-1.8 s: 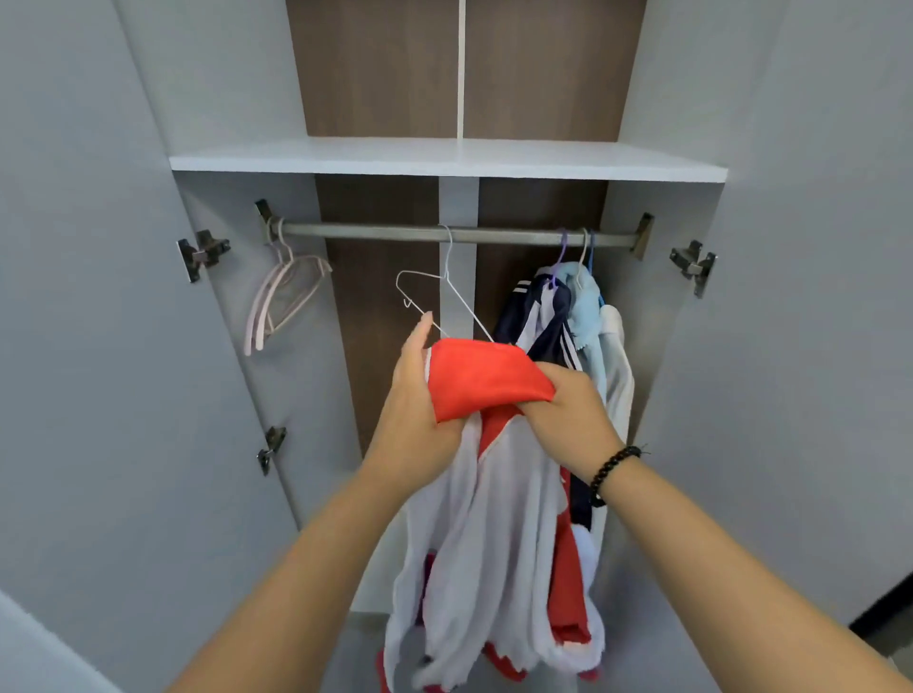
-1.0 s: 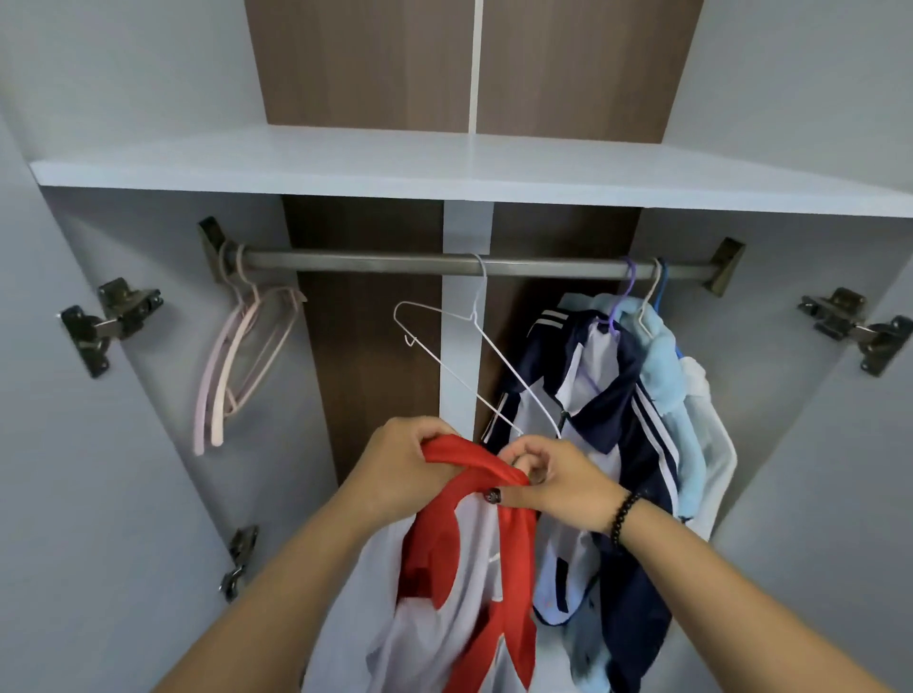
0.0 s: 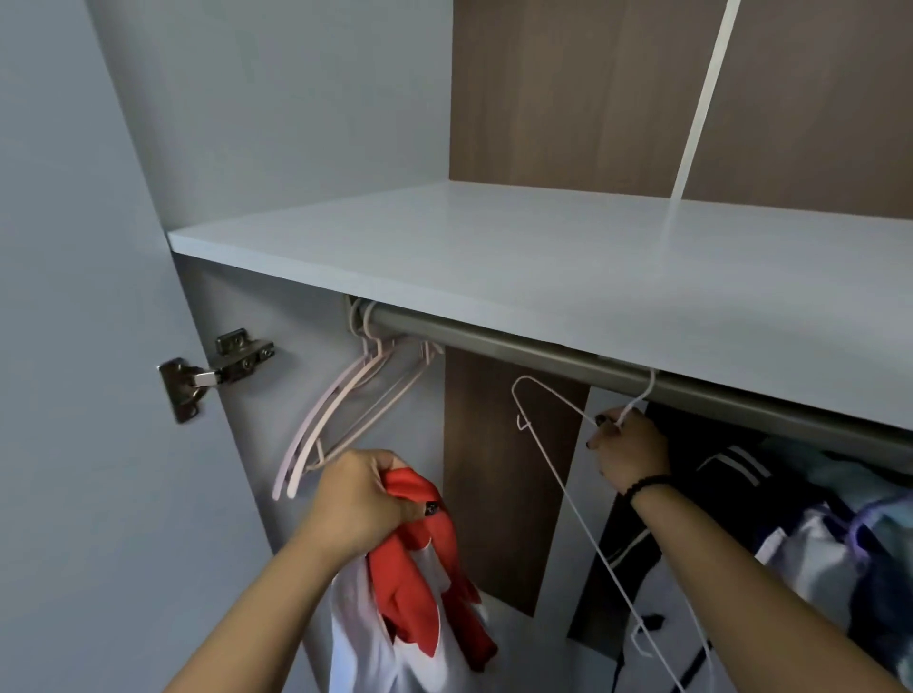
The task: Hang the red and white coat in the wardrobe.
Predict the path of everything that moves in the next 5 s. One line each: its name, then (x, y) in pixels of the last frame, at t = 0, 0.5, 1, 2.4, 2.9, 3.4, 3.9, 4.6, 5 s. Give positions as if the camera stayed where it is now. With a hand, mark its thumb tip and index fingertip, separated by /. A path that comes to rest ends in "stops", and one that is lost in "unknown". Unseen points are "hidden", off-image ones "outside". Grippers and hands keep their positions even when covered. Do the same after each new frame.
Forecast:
red and white jacket: (407, 600) (304, 650) outside outside outside outside outside outside outside
white wire hanger: (599, 457) (573, 542) outside outside outside outside outside outside outside
left hand: (422, 510)/(418, 498) (346, 469)/(346, 470) (242, 543)/(247, 551) outside outside outside outside outside outside
right hand: (607, 424)/(593, 422) (591, 494)/(589, 517) outside outside unknown

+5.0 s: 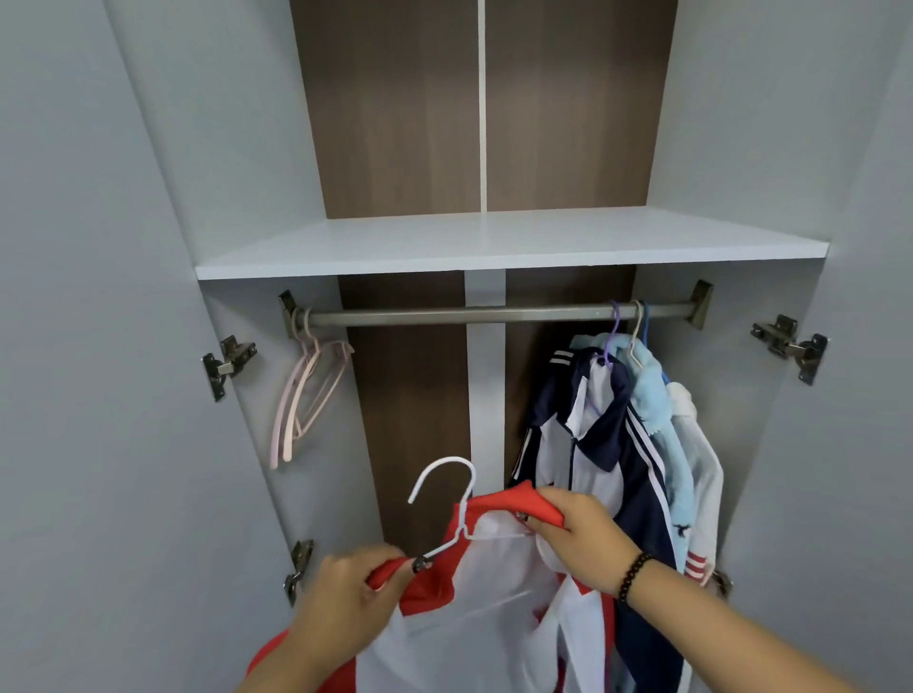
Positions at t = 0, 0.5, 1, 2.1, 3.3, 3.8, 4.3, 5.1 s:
red and white jacket: (478, 607) (500, 600) (516, 589) (594, 578) (567, 416) (568, 449) (563, 464) (585, 462)
white wire hanger: (465, 536) (441, 515) (493, 506) (585, 463) (571, 342) (564, 354) stops
left hand: (420, 568)/(414, 581) (389, 550)/(398, 553) (449, 536)/(450, 547) (540, 470)/(525, 449) (512, 395)/(489, 377) (569, 451)/(546, 421) (561, 446)/(540, 458) (542, 414)/(520, 435)
right hand: (526, 517)/(517, 524) (587, 480)/(584, 476) (546, 459)/(568, 492) (602, 465)/(618, 475) (578, 345)/(585, 352) (556, 376)/(579, 381) (581, 399)/(579, 380) (515, 483)/(521, 483)

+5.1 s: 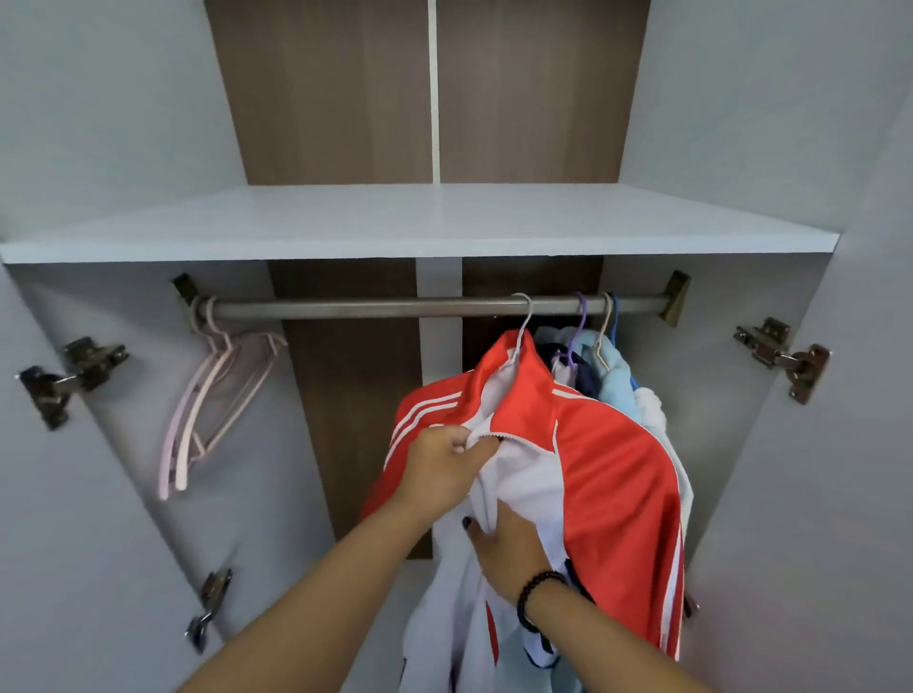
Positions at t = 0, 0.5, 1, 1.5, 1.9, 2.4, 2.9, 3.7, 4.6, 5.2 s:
red and white jacket: (542, 493) (554, 518) (570, 542) (575, 571) (545, 607) outside outside outside outside outside
left hand: (493, 436)/(463, 465) (535, 628)/(491, 573) (496, 654)/(497, 632) (511, 681)/(517, 654) outside outside outside outside outside outside
right hand: (461, 515)/(468, 513) (472, 508)/(493, 539) (546, 598)/(547, 592) outside outside outside outside outside outside outside

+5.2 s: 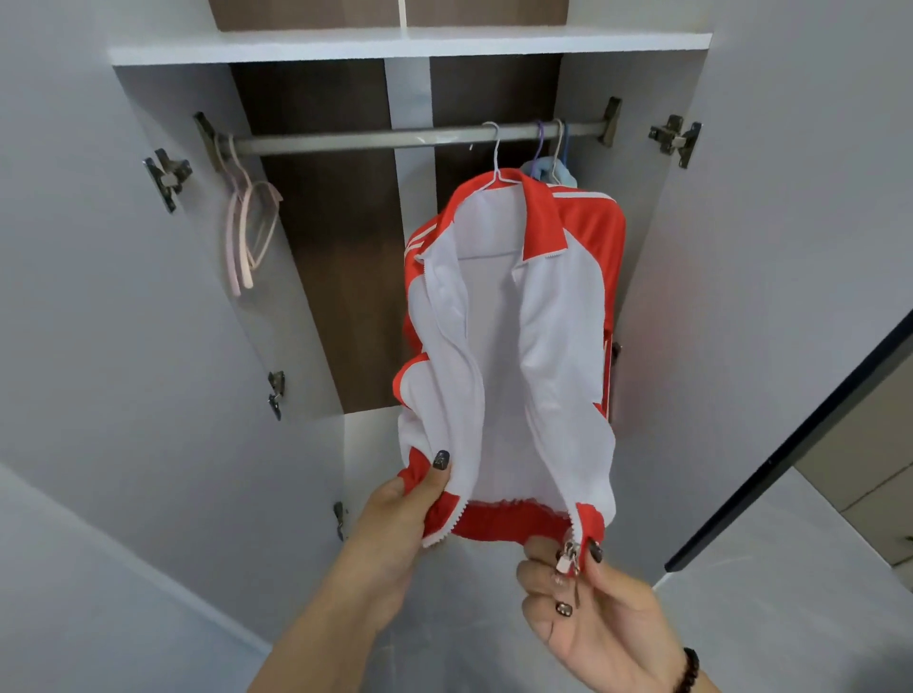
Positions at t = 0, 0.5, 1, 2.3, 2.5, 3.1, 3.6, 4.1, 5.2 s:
red and white jacket: (509, 350) (496, 344) (493, 342) (484, 332) (484, 333) (485, 336) (484, 328) (478, 335) (490, 303)
left hand: (446, 458)/(459, 465) (463, 487)/(472, 463) (476, 472)/(479, 443) (463, 467)/(462, 443) (462, 466)/(459, 442) (465, 476)/(463, 446) (470, 468)/(468, 461) (444, 495)/(451, 477) (420, 425)/(415, 439)
right hand: (539, 529)/(525, 501) (520, 565)/(509, 528) (492, 539)/(486, 502) (470, 508)/(470, 488) (468, 505)/(470, 488) (478, 501)/(477, 486) (489, 458)/(456, 512) (474, 474)/(488, 477) (462, 356)/(465, 367)

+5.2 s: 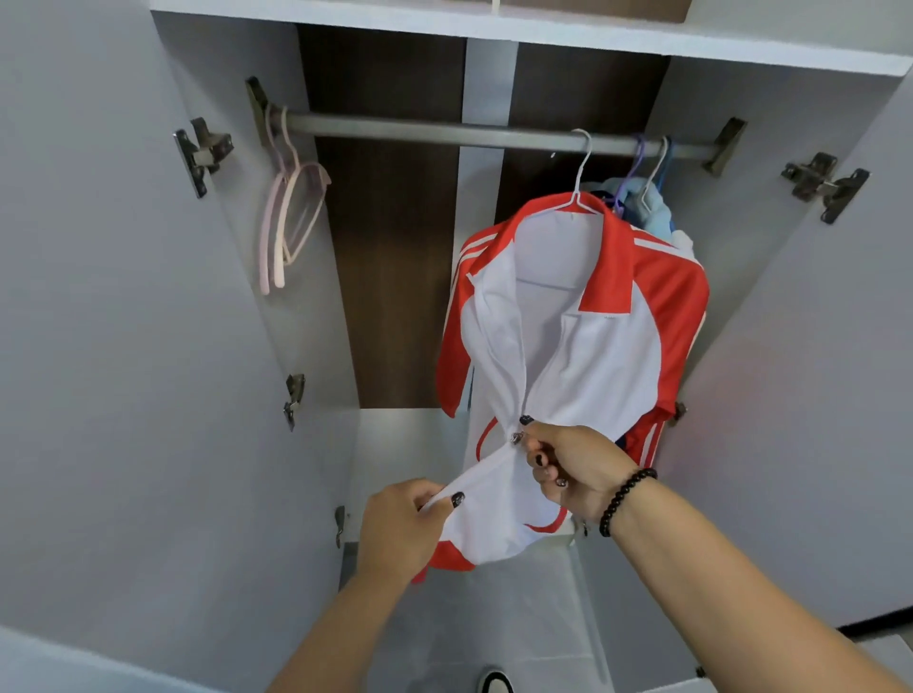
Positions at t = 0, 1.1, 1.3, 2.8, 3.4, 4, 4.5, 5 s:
red and white jacket: (564, 364) (589, 325) (589, 318) (554, 307) (537, 308) (554, 304) (538, 302) (506, 317)
navy and white jacket on purple hanger: hidden (614, 432) (614, 432) (614, 432) (614, 432) (584, 298) (567, 311) (549, 301)
left hand: (453, 494)/(446, 517) (506, 407)/(511, 413) (549, 347)/(546, 347) (540, 242)/(551, 237) (568, 229)/(561, 233) (584, 223)/(578, 235) (579, 231)/(577, 219) (567, 230)/(561, 223)
right hand: (520, 426)/(524, 448) (555, 324)/(566, 330) (550, 318)/(562, 327) (598, 231)/(601, 227) (563, 263)/(559, 254) (595, 270)/(582, 251) (599, 214)/(586, 217) (573, 203)/(557, 208)

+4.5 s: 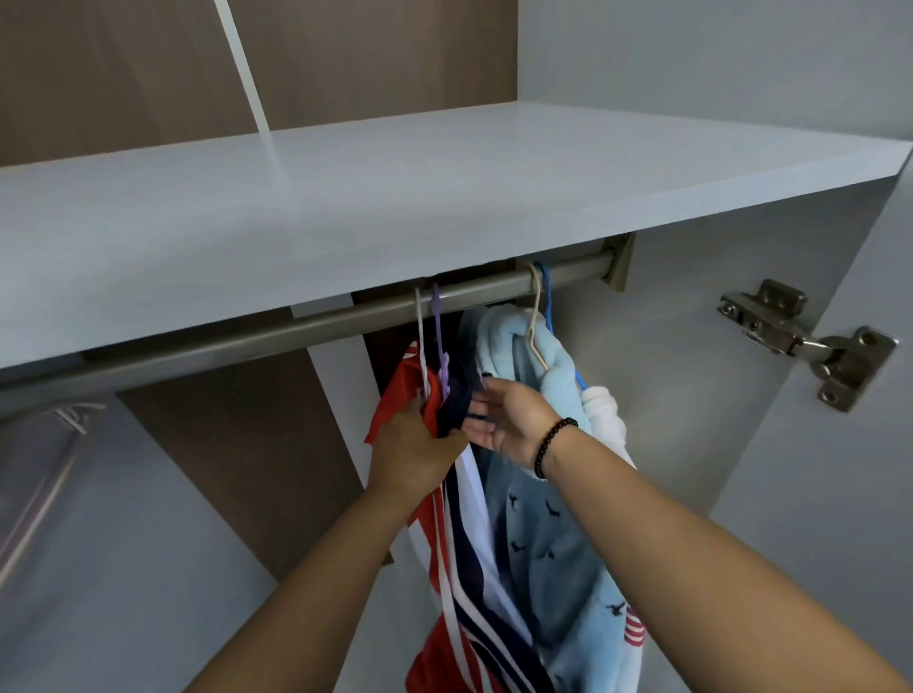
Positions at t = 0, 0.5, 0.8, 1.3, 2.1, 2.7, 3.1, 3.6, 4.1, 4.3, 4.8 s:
red and white jacket: (432, 536) (392, 585) (396, 583) (411, 571) (483, 518) (513, 525) (497, 535) (502, 527) stops
white wire hanger: (424, 374) (421, 370) (422, 367) (424, 369) (492, 355) (508, 351) (503, 355) (503, 355) (503, 355) (503, 355) hidden
navy and white jacket on purple hanger: (478, 543) (449, 521) (448, 516) (455, 519) (531, 503) (561, 483) (560, 467) stops
light blue sweater on hanger: (549, 514) (549, 514) (549, 514) (549, 514) (594, 500) (603, 488) (596, 511) stops
left hand: (456, 426)/(448, 408) (438, 432)/(428, 414) (439, 433)/(425, 410) (442, 434)/(426, 399) (527, 416)/(512, 419) (544, 426)/(541, 401) (515, 519)/(498, 468) outside/(490, 611) outside unknown
right hand: (481, 383)/(462, 396) (443, 367)/(425, 373) (442, 346)/(435, 361) (488, 371)/(475, 365) (577, 419)/(583, 372) (606, 446)/(615, 386) (573, 509)/(563, 445) outside/(625, 611) outside unknown

